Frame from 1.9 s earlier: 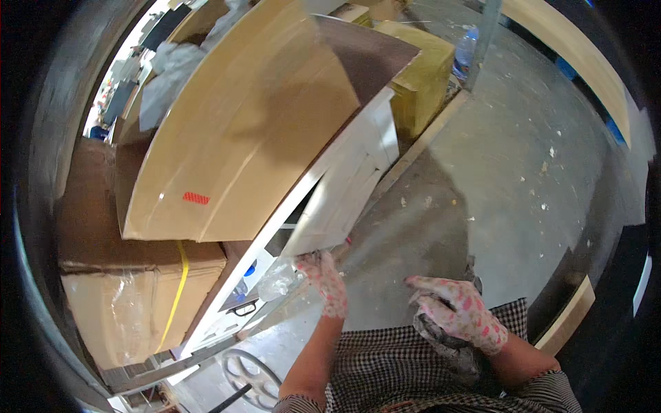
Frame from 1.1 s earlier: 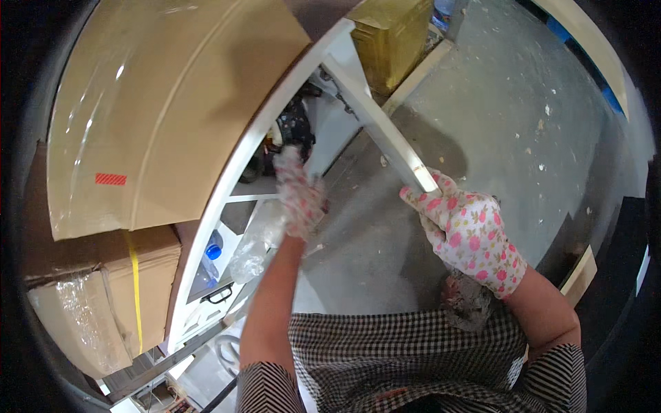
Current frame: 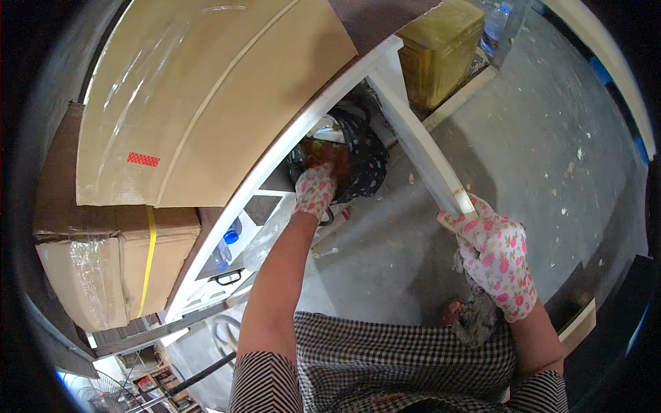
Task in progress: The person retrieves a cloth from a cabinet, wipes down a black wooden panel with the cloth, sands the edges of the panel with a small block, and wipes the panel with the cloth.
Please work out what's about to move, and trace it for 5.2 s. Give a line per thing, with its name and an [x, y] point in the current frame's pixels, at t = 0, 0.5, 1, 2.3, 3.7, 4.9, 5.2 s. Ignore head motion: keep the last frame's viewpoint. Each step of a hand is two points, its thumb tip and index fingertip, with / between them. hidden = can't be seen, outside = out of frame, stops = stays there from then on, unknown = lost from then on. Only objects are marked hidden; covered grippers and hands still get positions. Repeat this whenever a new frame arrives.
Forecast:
white cabinet door: [418, 145] [419, 150] [422, 151] [410, 168] [354, 196] [384, 183] [360, 190]
grey cloth rag: [475, 312] [476, 313] [477, 313] [468, 305] [434, 319] [444, 299] [434, 296]
black polka-dot bag: [341, 153] [347, 158] [357, 154] [336, 165] [336, 165] [341, 157] [327, 159]
orange and yellow plastic bag: [326, 157] [351, 147] [347, 140] [330, 157] [330, 157] [339, 146] hidden
small green fruit: hidden hidden hidden outside [332, 330] hidden hidden
left hand: [335, 174]/[329, 158] [342, 134]/[337, 121] [344, 157]/[342, 156] [304, 390]/[325, 397] [299, 345]/[343, 295] [382, 171]/[381, 166] [350, 146]/[347, 132]
right hand: [466, 239]/[451, 216] [465, 235]/[448, 215] [468, 242]/[448, 218] [456, 239]/[434, 214] [392, 262]/[381, 223] [432, 247]/[428, 232] [430, 250]/[423, 229]

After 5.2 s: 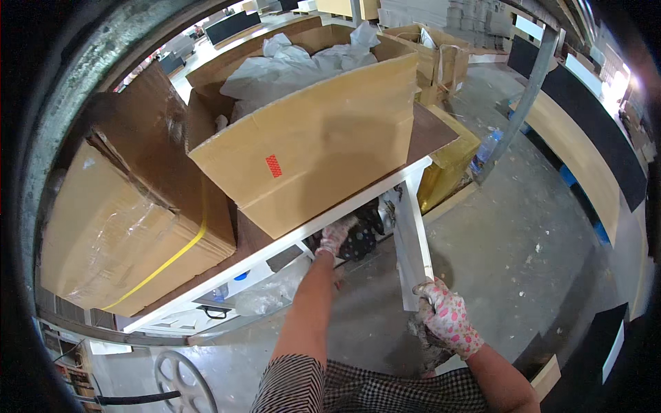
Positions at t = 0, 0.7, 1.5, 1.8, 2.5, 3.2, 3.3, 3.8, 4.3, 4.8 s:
white cabinet door: [412, 245] [436, 240] [424, 244] [370, 235] [439, 188] [439, 188] [439, 188] [439, 188] [439, 188] hidden
grey cloth rag: [432, 341] [444, 341] [437, 339] [412, 352] [417, 376] outside [495, 412] outside outside hidden
black polka-dot bag: [351, 233] [372, 232] [356, 226] [356, 226] hidden hidden hidden hidden hidden hidden
small green fruit: hidden hidden [359, 290] [329, 328] [355, 311] hidden hidden outside outside hidden
left hand: [370, 229]/[370, 218] [371, 261]/[368, 256] [359, 292]/[356, 283] [324, 336]/[323, 314] [349, 320]/[352, 291] unknown
right hand: [433, 306]/[430, 290] [432, 308]/[431, 292] [425, 305]/[425, 286] [378, 330]/[374, 293] [359, 384]/[365, 376] [509, 379]/[500, 371] [537, 378]/[530, 371] outside [577, 380]/[571, 377] unknown

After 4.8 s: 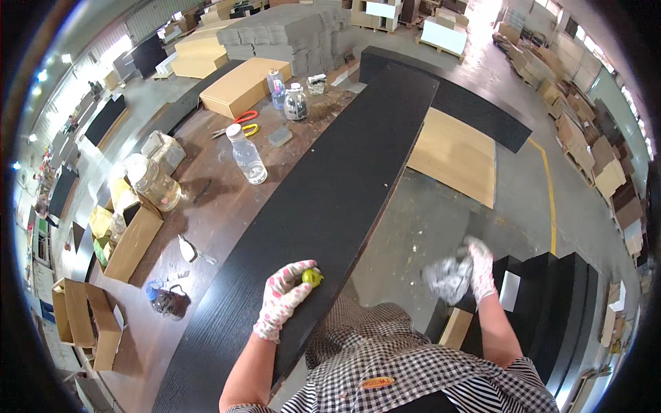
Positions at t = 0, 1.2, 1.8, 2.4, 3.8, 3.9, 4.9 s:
grey cloth rag: [447, 278] [389, 126] [361, 187] [394, 146] hidden hidden [270, 146]
small green fruit: [312, 277] [330, 267] [316, 249] [322, 250] stops
left hand: [314, 285]/[315, 264] [331, 278]/[330, 255] [318, 259]/[315, 236] [322, 263]/[319, 237] [324, 257]/[325, 235] stops
right hand: [472, 249]/[468, 243] [369, 154]/[368, 146] [343, 210]/[341, 199] [363, 167]/[363, 154] [249, 135]/[239, 122] [248, 141]/[239, 128] [248, 143]/[246, 128]

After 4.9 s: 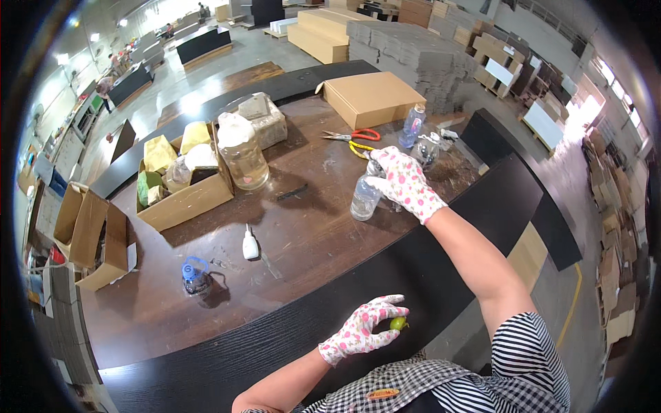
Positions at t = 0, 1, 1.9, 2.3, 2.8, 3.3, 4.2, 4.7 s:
grey cloth rag: [390, 196] [448, 170] [445, 249] [461, 233] [442, 248] [451, 256] [451, 256] [494, 229]
clear plastic bottle with white cap: [368, 192] [397, 182] [378, 201] stops
right hand: [371, 180]/[373, 161] [443, 161]/[451, 153] [419, 284]/[418, 280] [434, 262]/[434, 260] [420, 282]/[419, 276] [427, 298]/[419, 286] [428, 291]/[421, 284] [472, 242]/[467, 238]

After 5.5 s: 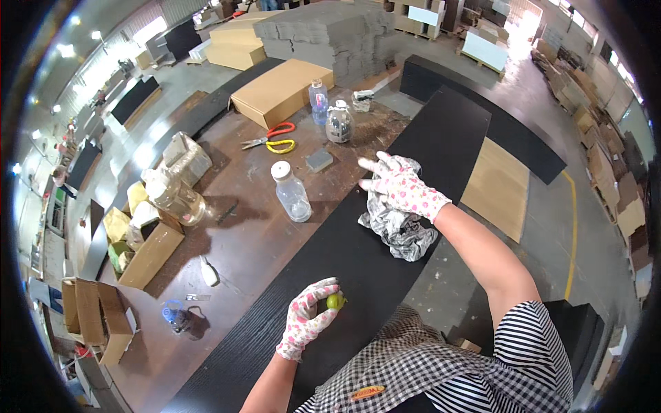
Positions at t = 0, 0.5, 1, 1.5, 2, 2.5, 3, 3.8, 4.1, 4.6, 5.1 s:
grey cloth rag: [398, 222] [432, 217] [448, 185] [428, 193] [346, 200] [370, 189] [380, 204] [401, 166] [435, 217] [408, 236] [425, 222]
small green fruit: [336, 301] [408, 232] [400, 216] [273, 263] [252, 264] [255, 260] stops
clear plastic bottle with white cap: [291, 193] [291, 193] [291, 193] [291, 193] [286, 200] [318, 178] [335, 141] [283, 190] stops
left hand: [336, 313]/[336, 289] [408, 241]/[406, 216] [401, 224]/[394, 204] [278, 272]/[263, 255] [260, 268]/[242, 258] [262, 263]/[245, 253] [257, 265]/[240, 256] [257, 265]/[240, 255] [261, 263]/[245, 251] stops
right hand: [379, 194]/[366, 186] [417, 197]/[418, 200] [451, 141]/[443, 149] [374, 206]/[365, 195] [283, 183]/[279, 166] [337, 139]/[343, 129] [389, 139]/[385, 142] [410, 122]/[404, 111] [387, 265]/[371, 254] [373, 258]/[351, 255] [397, 233]/[382, 234]

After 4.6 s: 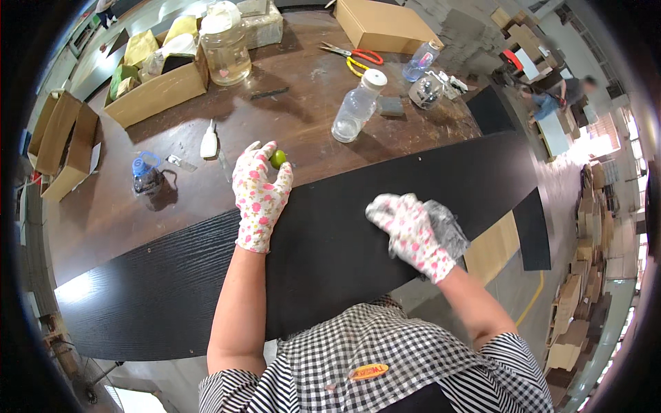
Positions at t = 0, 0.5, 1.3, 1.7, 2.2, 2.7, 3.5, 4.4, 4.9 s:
grey cloth rag: [436, 229] [455, 227] [407, 225] [406, 227] [395, 217] [396, 234] [439, 246] [440, 252] [475, 218]
small green fruit: [278, 159] [278, 159] [270, 154] [271, 156] [264, 149] [238, 153] [238, 156] [229, 153] [319, 163]
left hand: [282, 166]/[272, 144] [282, 167]/[271, 146] [276, 159]/[263, 143] [277, 161]/[263, 146] [268, 153]/[254, 139] [246, 156]/[232, 145] [242, 159]/[233, 144] [233, 156]/[225, 139] [320, 172]/[314, 149]
right hand: [390, 228]/[373, 213] [424, 220]/[411, 212] [340, 208]/[321, 200] [345, 195]/[330, 188] [312, 206]/[299, 201] [321, 242]/[304, 237] [349, 239]/[347, 218] [364, 242]/[369, 217] [431, 197]/[437, 178]

